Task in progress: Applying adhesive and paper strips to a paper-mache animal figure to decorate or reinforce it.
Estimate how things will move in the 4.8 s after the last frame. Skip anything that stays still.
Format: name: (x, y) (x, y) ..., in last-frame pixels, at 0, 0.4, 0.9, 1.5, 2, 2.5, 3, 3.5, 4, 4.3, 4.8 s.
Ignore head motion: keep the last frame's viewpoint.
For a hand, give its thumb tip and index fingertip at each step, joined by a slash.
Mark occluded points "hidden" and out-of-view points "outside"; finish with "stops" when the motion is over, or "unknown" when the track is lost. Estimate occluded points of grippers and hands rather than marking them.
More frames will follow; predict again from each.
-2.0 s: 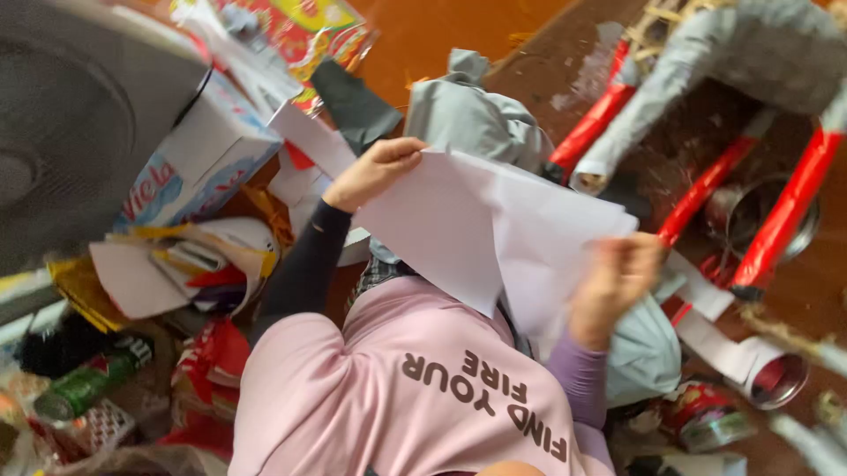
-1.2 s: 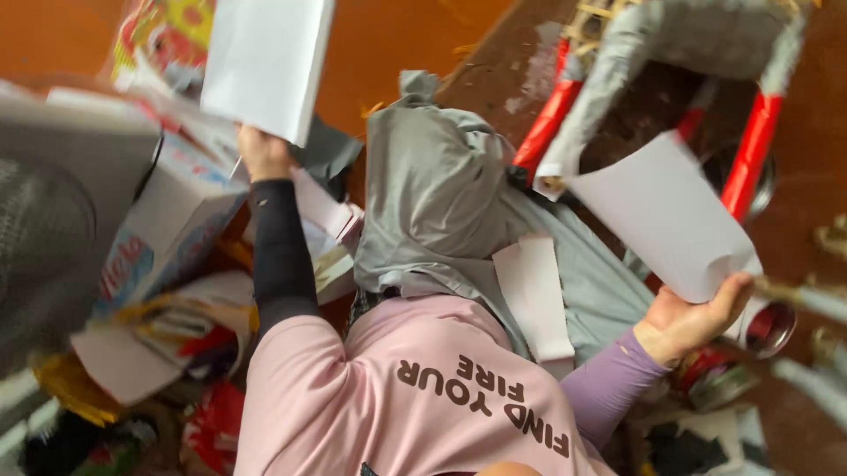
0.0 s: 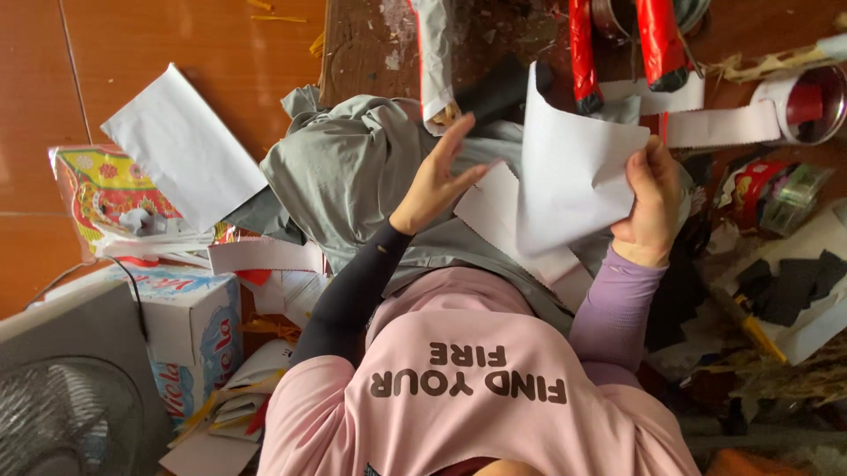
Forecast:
single white paper sheet: (574, 172) (595, 178) (573, 184) (560, 134) (547, 147) (545, 202) (500, 208) (489, 216) (517, 213) (517, 153) (431, 142)
left hand: (482, 171)/(472, 122) (513, 170)/(523, 132) (539, 148)/(570, 151) (487, 135)/(467, 73) (475, 148)/(476, 138) (499, 182)/(496, 173) (505, 189)/(498, 183) (498, 205)/(498, 198) (460, 199)/(455, 196) (474, 208)/(483, 198) (411, 148)/(427, 143)
right hand: (638, 151)/(631, 157) (662, 151)/(644, 137) (627, 163)/(607, 136) (614, 169)/(639, 136) (606, 169)/(617, 158) (593, 163)/(595, 166) (537, 185)/(550, 146) (513, 199)/(518, 193) (560, 204)/(561, 199) (538, 204)/(540, 203) (488, 160)/(500, 146)

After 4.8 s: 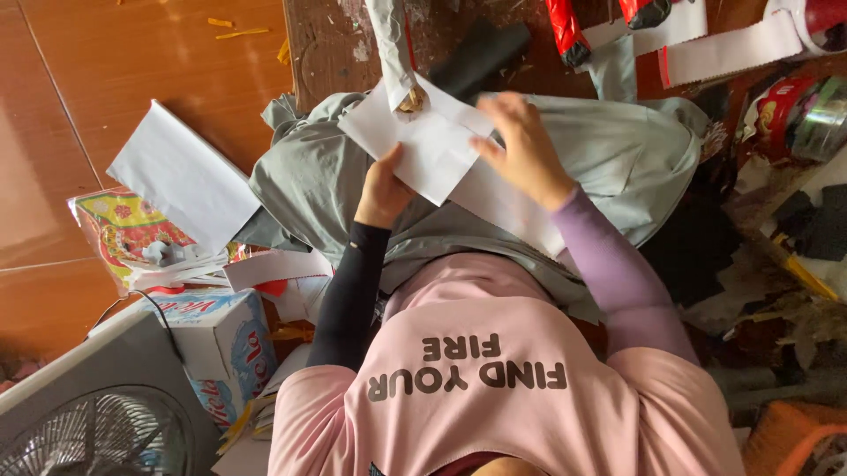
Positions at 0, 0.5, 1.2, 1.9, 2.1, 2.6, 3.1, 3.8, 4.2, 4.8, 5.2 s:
single white paper sheet: (417, 135) (406, 96) (384, 76) (388, 71) (398, 76) (421, 82) (436, 82) (441, 74) (437, 74) (417, 80) (413, 79)
paper-mache animal figure: (394, 46) (394, 46) (394, 46) (394, 46) (394, 46) outside outside outside outside outside outside
left hand: (397, 145)/(414, 137) (377, 99)/(398, 87) (399, 90)/(410, 77) (396, 71)/(404, 59) (405, 71)/(411, 72) (408, 45)/(394, 20) (422, 41)/(411, 18) (433, 58)/(423, 32) (425, 49)/(417, 28) (410, 42)/(414, 21) (424, 53)/(422, 32)
right hand: (472, 146)/(482, 129) (452, 170)/(436, 98) (411, 69)/(423, 61) (403, 51)/(414, 50) (404, 48)/(411, 49) (414, 44)/(415, 47) (420, 36)/(429, 50) (447, 65)/(435, 54) (442, 47)/(445, 49) (393, 6)/outside (364, 8)/outside

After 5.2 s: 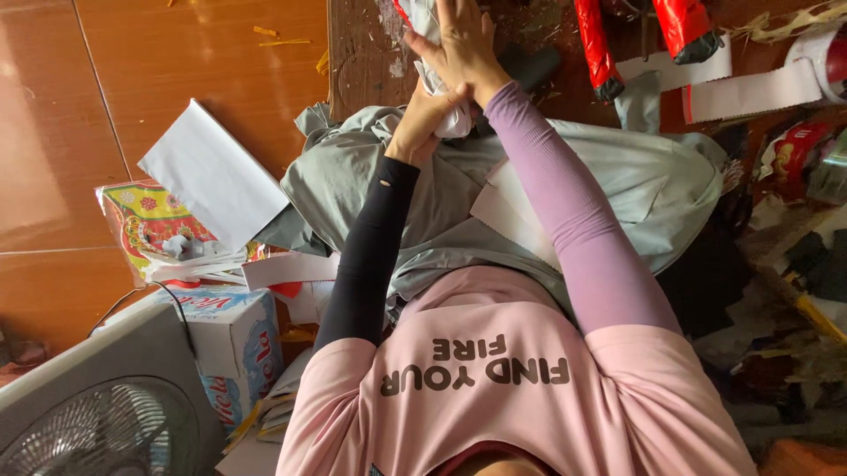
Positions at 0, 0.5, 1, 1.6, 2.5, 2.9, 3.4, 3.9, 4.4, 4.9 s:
single white paper sheet: (449, 108) (439, 98) (434, 111) (432, 109) (417, 115) (414, 100) (426, 98) (419, 87) stops
black paper piece: (532, 69) (532, 69) (532, 69) (508, 86) (560, 121) (728, 86) (590, 100) (517, 133) (488, 143) (479, 149)
paper-mache animal figure: (426, 20) (430, 30) outside outside outside outside stops
left hand: (463, 86)/(461, 66) (456, 91)/(454, 69) (441, 94)/(444, 84) (439, 92)/(438, 75) (421, 93)/(429, 75) (414, 77)/(419, 83) (427, 73)/(429, 55) (355, 83)/(362, 80) (385, 124)/(385, 113) (359, 119)/(353, 106)
right hand: (407, 39)/outside (443, 110)/(463, 60) (519, 48)/(523, 39) (527, 70)/(525, 74) (512, 93)/(517, 108) (529, 63)/(543, 89) (482, 90)/(493, 68) (446, 105)/(437, 101) (451, 106)/(441, 101) (451, 108)/(446, 79)

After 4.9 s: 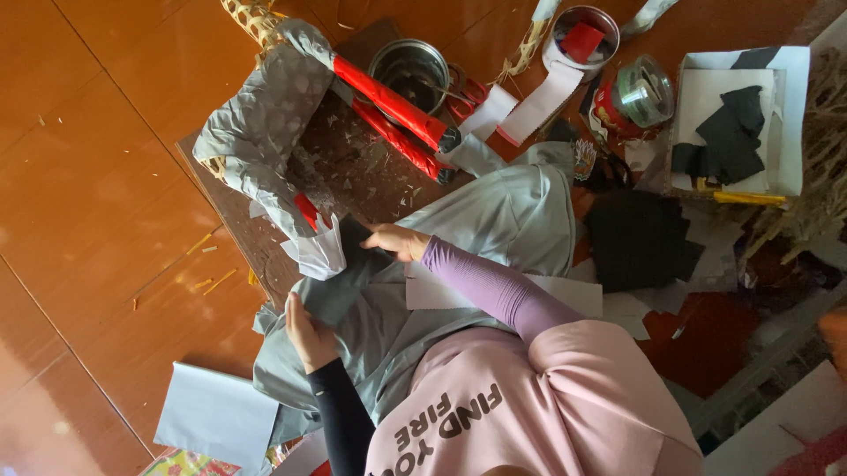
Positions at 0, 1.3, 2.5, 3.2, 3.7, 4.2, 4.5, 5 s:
single white paper sheet: (316, 250) (316, 250) (291, 257) (311, 240) (324, 228) (330, 226) (327, 220) hidden
black paper piece: (344, 275) (336, 288) (288, 270) (334, 265) (321, 255) (313, 259) (307, 260) (301, 269)
paper-mache animal figure: (269, 106) (269, 106) (269, 106) (273, 120) (238, 181) (297, 214) (299, 214) (290, 217)
left hand: (296, 299)/(291, 292) (318, 302)/(327, 291) (317, 261)/(320, 251) (314, 241)/(322, 236) (310, 239)/(310, 237) (321, 235)/(315, 224) (317, 234)/(324, 220) (302, 244)/(322, 222)
right hand: (360, 246)/(348, 230) (389, 238)/(367, 202) (316, 246)/(313, 232) (320, 249)/(324, 245) (373, 226)/(366, 221) (339, 235)/(338, 224) (326, 220)/(337, 193) (283, 238)/(280, 194)

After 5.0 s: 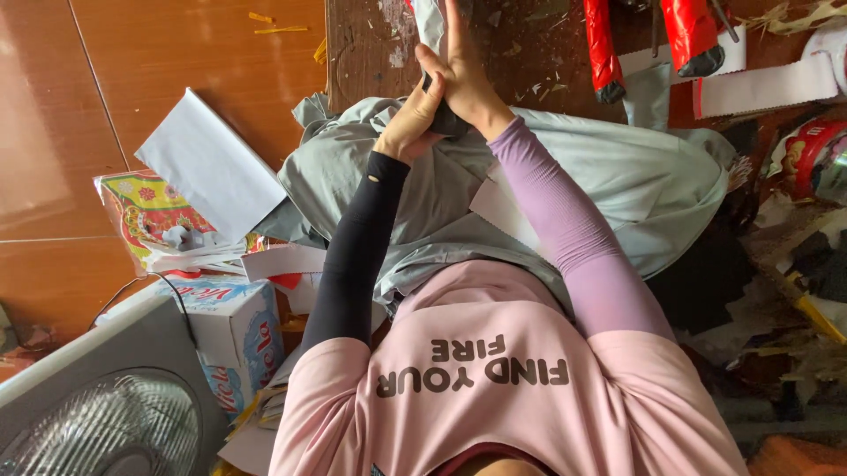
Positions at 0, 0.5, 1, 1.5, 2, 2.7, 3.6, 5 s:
black paper piece: (446, 116) (445, 100) (434, 96) (400, 90) (402, 92) (400, 97) hidden (460, 127)
red paper strip with white back: (506, 212) (506, 212) (525, 209) (601, 157) (695, 34) (677, 140) (573, 133) (582, 106)
paper-mache animal figure: (429, 24) (433, 22) outside outside outside outside outside (449, 15)
left hand: (437, 75)/(458, 59) (458, 80)/(455, 73) (435, 75)/(441, 82) (404, 68)/(414, 72) (401, 73)/(412, 82) (402, 77)/(416, 81) (463, 76)/(469, 53) (424, 98)/(431, 103)

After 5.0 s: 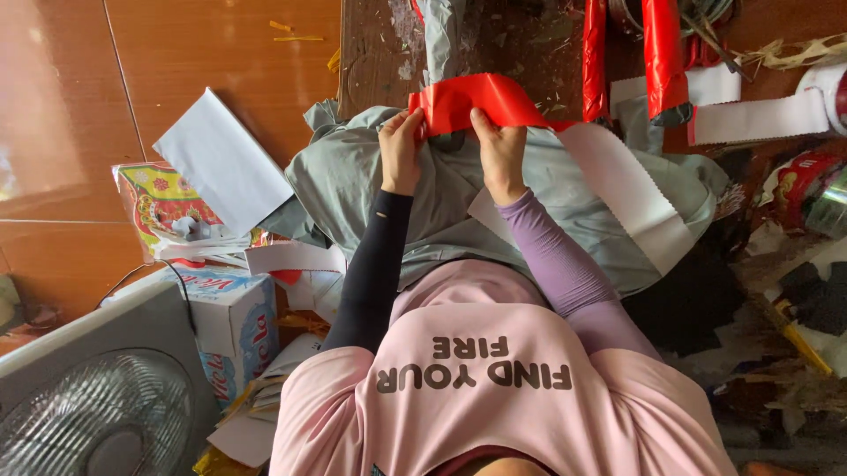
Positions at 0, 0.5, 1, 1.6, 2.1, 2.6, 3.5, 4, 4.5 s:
black paper piece: (447, 140) (447, 140) (454, 139) (462, 143) (469, 146) (466, 160) (449, 157) (455, 152) (460, 148)
red paper strip with white back: (562, 130) (556, 136) (565, 136) (556, 95) (548, 118) (425, 86) (364, 55) (339, 78) (537, 79)
paper-mache animal figure: (443, 33) (443, 33) (443, 35) (455, 35) (460, 38) (463, 36) (443, 33) (435, 31) (453, 24)
left hand: (416, 109)/(422, 114) (424, 112)/(425, 94) (466, 115)/(454, 89) (467, 109)/(454, 90) (467, 119)/(462, 100) (433, 125)/(380, 85) (378, 62)/(347, 25) (362, 66)/(327, 39) (455, 77)/(438, 52)
right hand: (475, 110)/(478, 101) (473, 110)/(473, 101) (494, 104)/(492, 90) (449, 94)/(458, 91) (445, 95)/(443, 100) (449, 93)/(443, 79) (435, 99)/(452, 68) (425, 116)/(455, 66) (490, 85)/(488, 76)

